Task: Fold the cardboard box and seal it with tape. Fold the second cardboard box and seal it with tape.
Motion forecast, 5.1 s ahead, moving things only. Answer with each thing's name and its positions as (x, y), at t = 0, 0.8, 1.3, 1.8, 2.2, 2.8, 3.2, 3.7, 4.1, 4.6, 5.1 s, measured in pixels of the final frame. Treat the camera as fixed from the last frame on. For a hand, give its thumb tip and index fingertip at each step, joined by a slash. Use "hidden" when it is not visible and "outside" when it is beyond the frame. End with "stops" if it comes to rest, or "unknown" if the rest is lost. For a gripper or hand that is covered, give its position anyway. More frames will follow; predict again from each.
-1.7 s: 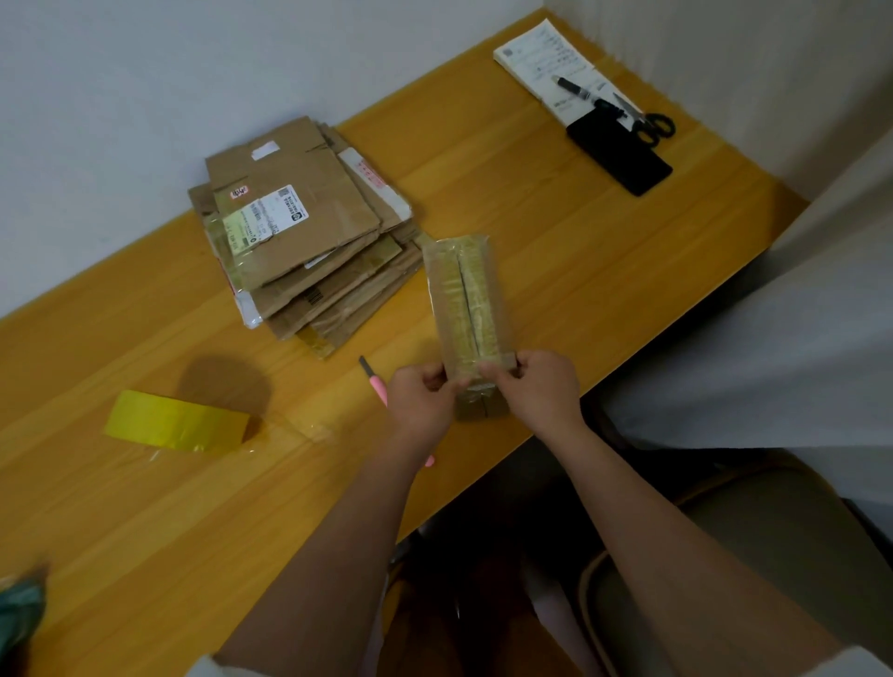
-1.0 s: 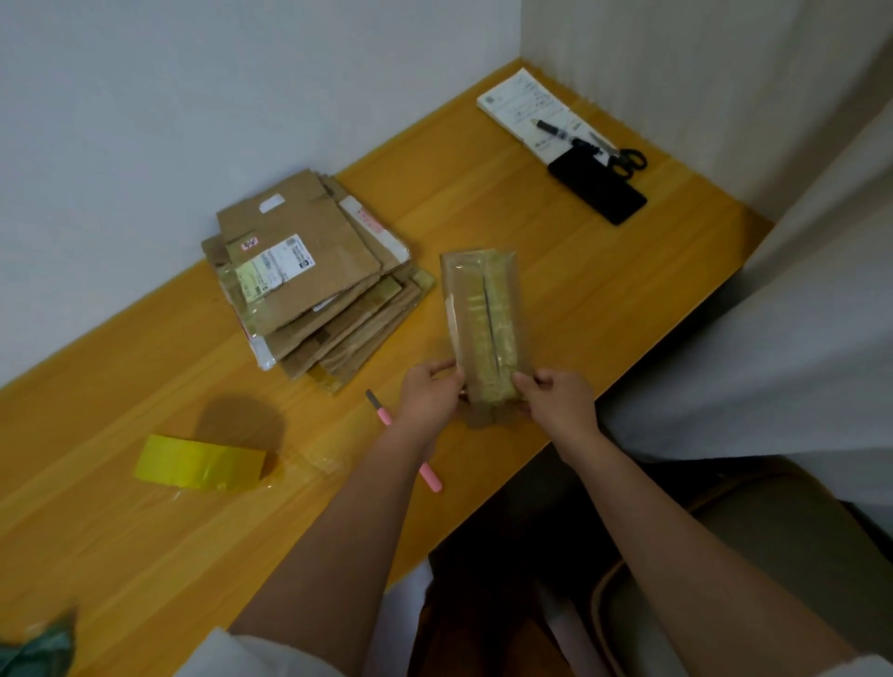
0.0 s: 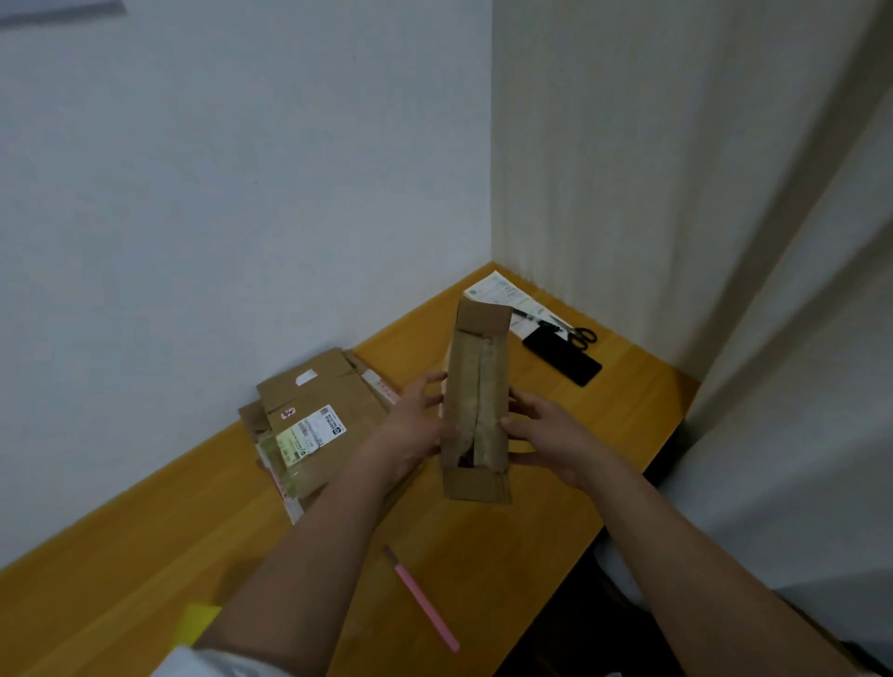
small narrow cardboard box: (477, 401) (457, 348) (420, 335) (424, 326) stops
cardboard box with white-green label and red sticker: (321, 419) (321, 419) (321, 419) (321, 419) (332, 421) (258, 413) (267, 441) (286, 455) (283, 484) (224, 593) outside
left hand: (467, 433)/(452, 374) (455, 320)/(446, 320) (413, 318)/(403, 311) (318, 378)/(308, 371) (311, 442)/(291, 447) (214, 422)/(190, 434) (258, 437)/(231, 419) (273, 460)/(260, 424) (248, 499)/(259, 467) (79, 658)/(95, 577) outside
right hand: (496, 416)/(496, 384) (482, 336)/(472, 300) (449, 307)/(440, 297) (410, 311)/(393, 301) (380, 404)/(373, 403) (319, 430)/(306, 411) (303, 509)/(280, 472) (252, 517)/(253, 432) (233, 535)/(241, 464) (269, 623)/(280, 565) outside

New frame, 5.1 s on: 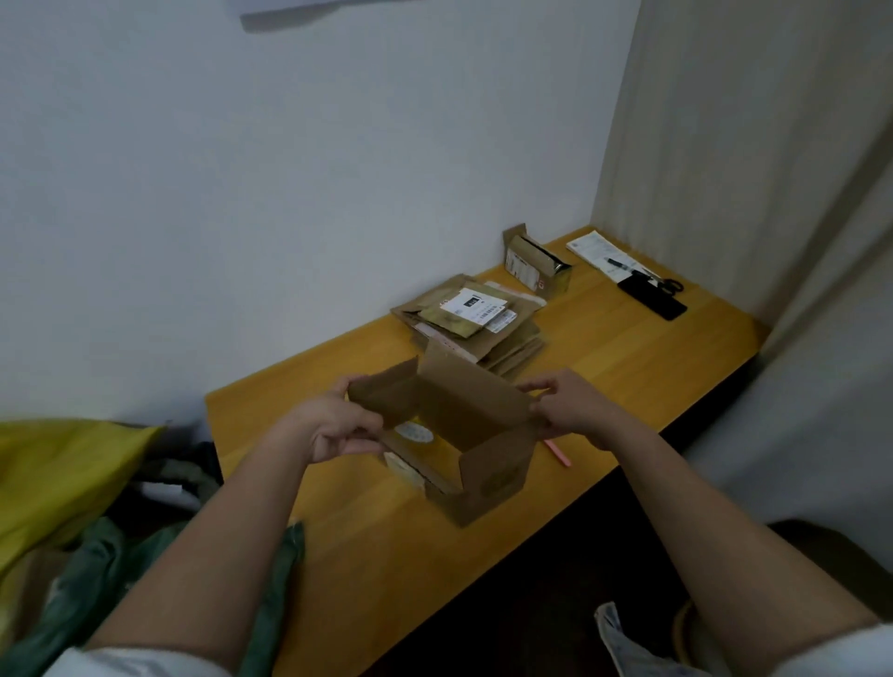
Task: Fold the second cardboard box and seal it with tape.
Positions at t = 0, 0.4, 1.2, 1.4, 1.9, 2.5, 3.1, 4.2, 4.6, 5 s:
cardboard box with white-green label and red sticker: (449, 430) (433, 468) (422, 490) (424, 488) (424, 490) (445, 481) (447, 486) (454, 476) (462, 490) (466, 496)
left hand: (384, 436)/(381, 382) (377, 492)/(379, 450) (383, 528)/(381, 520) (397, 528)/(390, 528) (380, 498)/(367, 431) (400, 477)/(399, 466) (398, 477)/(388, 471) (409, 459)/(393, 449) (415, 472)/(411, 466) (416, 485)/(409, 484)
right hand: (537, 404)/(509, 392) (506, 440)/(480, 427) (479, 461)/(488, 452) (469, 461)/(476, 447) (473, 488)/(476, 462) (496, 457)/(492, 460) (498, 460)/(510, 466) (507, 447)/(513, 437) (509, 462)/(516, 456) (513, 467)/(521, 470)

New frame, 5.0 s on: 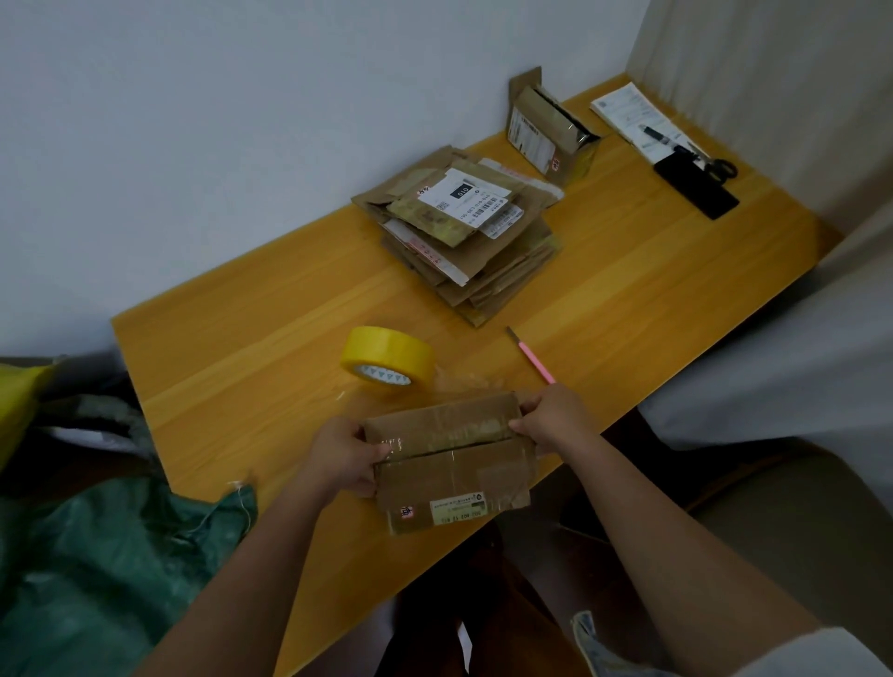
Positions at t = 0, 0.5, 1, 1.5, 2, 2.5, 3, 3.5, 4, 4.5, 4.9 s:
yellow tape roll: (386, 357) (386, 357) (386, 357) (391, 358) (391, 355) (408, 334) (360, 299) (368, 342) (395, 417) (408, 414) (431, 416)
left hand: (386, 446)/(378, 442) (384, 419)/(377, 420) (383, 418)/(357, 391) (375, 372)/(351, 317) (392, 359)/(395, 356) (414, 324)/(414, 330) (352, 282)/(361, 290) (369, 330)/(372, 337) (408, 410)/(393, 417) (436, 441)/(401, 448) (410, 422)/(387, 424)
right hand: (509, 421)/(518, 421) (501, 390)/(504, 389) (498, 396)/(487, 381) (470, 383)/(472, 379) (449, 345)/(438, 337) (451, 365)/(433, 354) (443, 313)/(443, 317) (479, 359)/(476, 352) (499, 404)/(506, 385) (504, 413)/(510, 418) (512, 410)/(516, 415)

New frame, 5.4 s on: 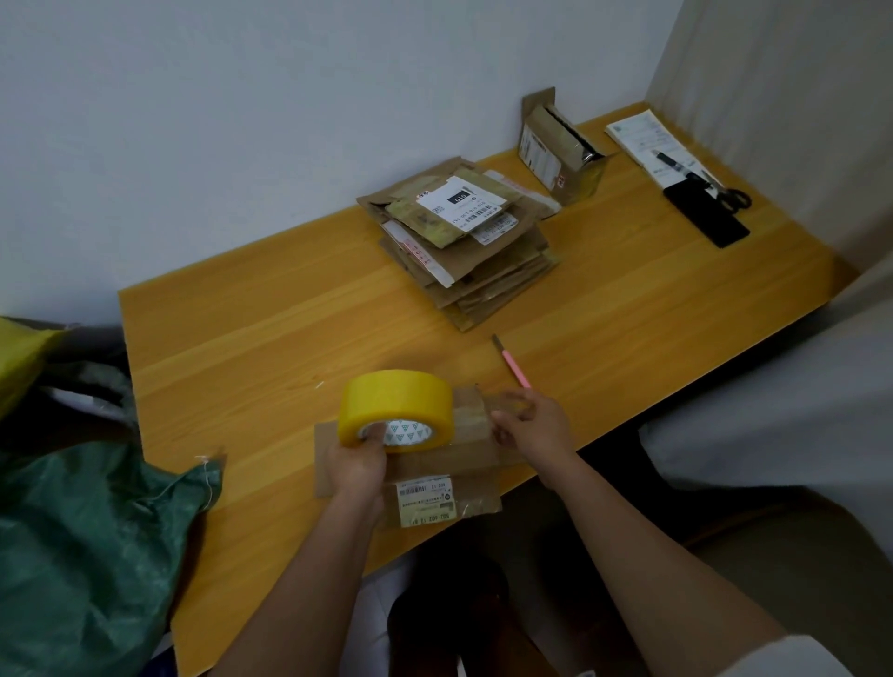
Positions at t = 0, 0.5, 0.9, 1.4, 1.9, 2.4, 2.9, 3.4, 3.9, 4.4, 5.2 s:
cardboard box with white-green label and red sticker: (426, 459) (425, 459) (423, 461) (422, 462) (421, 464) (420, 464) (423, 448) (426, 444) (426, 446) (426, 443) (420, 433)
yellow tape roll: (396, 410) (386, 410) (390, 412) (392, 410) (406, 416) (384, 418) (332, 430) (314, 452) (311, 450) (312, 460) (307, 460)
left hand: (379, 420)/(362, 425) (376, 415)/(348, 421) (377, 417)/(352, 423) (382, 413)/(360, 425) (370, 431)/(390, 364) (342, 431)/(374, 366) (283, 447)/(323, 385) (269, 461)/(313, 402) (259, 469)/(309, 406) (273, 475)/(316, 414) (319, 450)/(318, 430)
right hand: (493, 411)/(495, 396) (505, 408)/(506, 412) (495, 418)/(496, 420) (483, 434)/(482, 415) (459, 495)/(471, 429) (453, 493)/(468, 426) (442, 480)/(460, 401) (440, 492)/(445, 405) (441, 491)/(442, 404) (451, 482)/(443, 403) (342, 468)/(415, 410)

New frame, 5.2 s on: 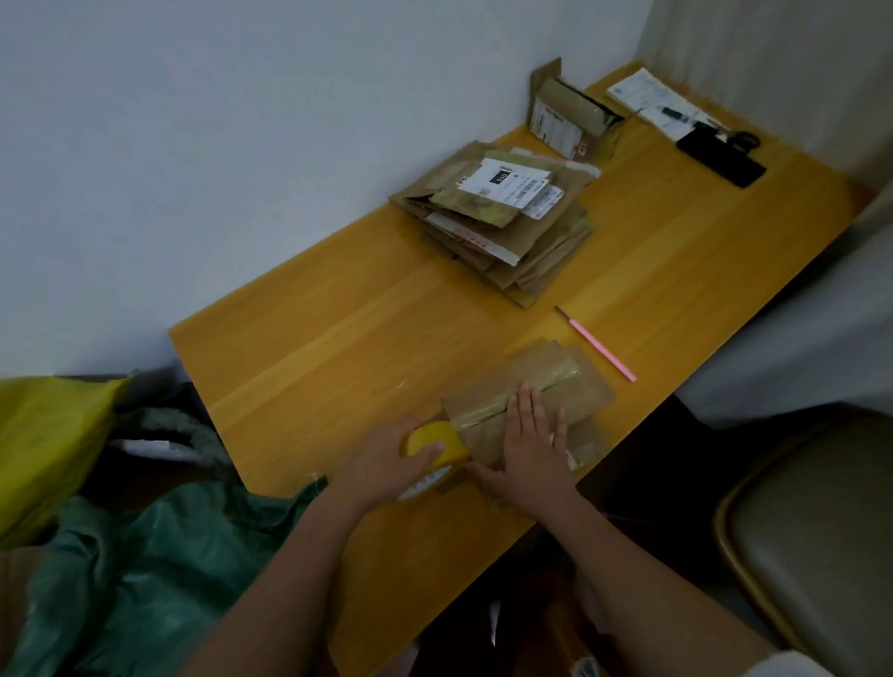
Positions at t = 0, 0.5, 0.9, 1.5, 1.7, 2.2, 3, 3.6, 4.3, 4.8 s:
cardboard box with white-green label and red sticker: (519, 412) (516, 387) (508, 379) (510, 364) (513, 365) (502, 386) stops
yellow tape roll: (430, 455) (399, 494) (399, 495) (416, 489) (411, 491) (419, 492) (422, 494) (415, 503) stops
pink utility knife: (597, 345) (597, 345) (597, 345) (597, 345) (597, 345) (597, 329) (603, 316) (501, 428) (522, 446) (518, 444)
left hand: (446, 441)/(426, 425) (434, 443)/(416, 431) (424, 435)/(419, 442) (430, 426)/(429, 440) (421, 422)/(422, 435) (432, 421)/(429, 434) (429, 429)/(428, 439) (423, 435)/(418, 447) stops
right hand: (462, 456)/(515, 389) (482, 435)/(513, 361) (494, 447)/(484, 389) (516, 422)/(470, 380) (507, 423)/(464, 381) (612, 377)/(612, 346) (614, 377)/(596, 338) (471, 416)/(472, 425) (479, 438)/(487, 447) (483, 437)/(485, 443)

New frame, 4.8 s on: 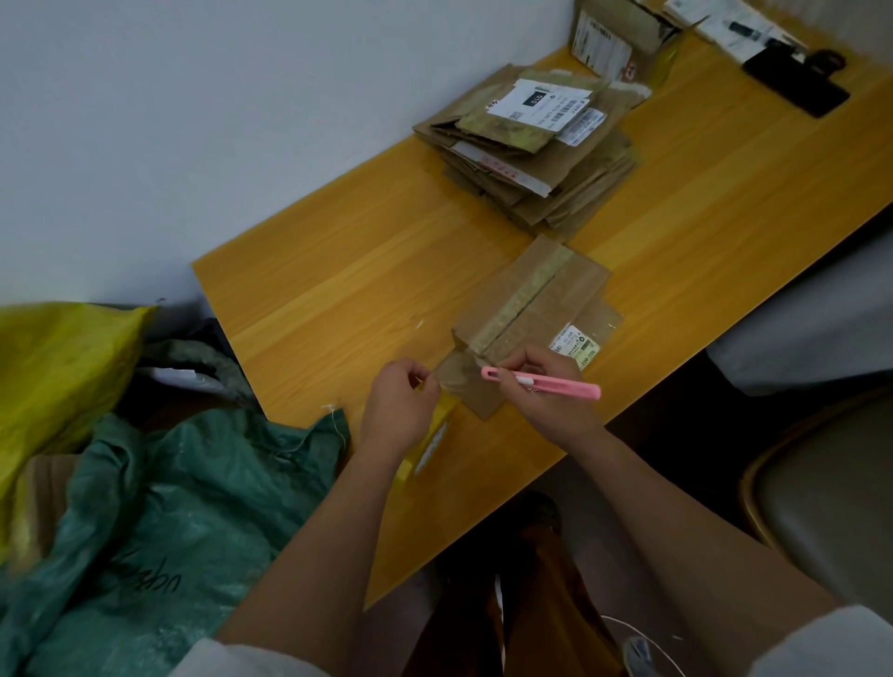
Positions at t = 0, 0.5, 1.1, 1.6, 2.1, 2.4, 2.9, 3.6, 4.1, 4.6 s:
yellow tape roll: (427, 440) (426, 441) (427, 442) (415, 467) (384, 505) (398, 486) (409, 462) (384, 381) (341, 273) (362, 257)
pink utility knife: (537, 381) (558, 371) (521, 402) (535, 381) (517, 377) (587, 372) (605, 351) (605, 351) (605, 351) hidden
left hand: (432, 369)/(433, 381) (430, 372)/(433, 385) (426, 372)/(427, 382) (423, 399)/(423, 409) (398, 431)/(397, 442) (411, 410)/(410, 424) (413, 394)/(413, 404) (400, 316)/(363, 287) (340, 288)/(332, 237) (373, 278)/(355, 229)
right hand: (500, 372)/(503, 378) (523, 363)/(529, 369) (480, 391)/(490, 394) (496, 375)/(503, 381) (479, 365)/(478, 369) (555, 337)/(554, 329) (609, 395)/(608, 343) (404, 310)/(421, 325) (393, 250)/(406, 266) (410, 268)/(423, 272)

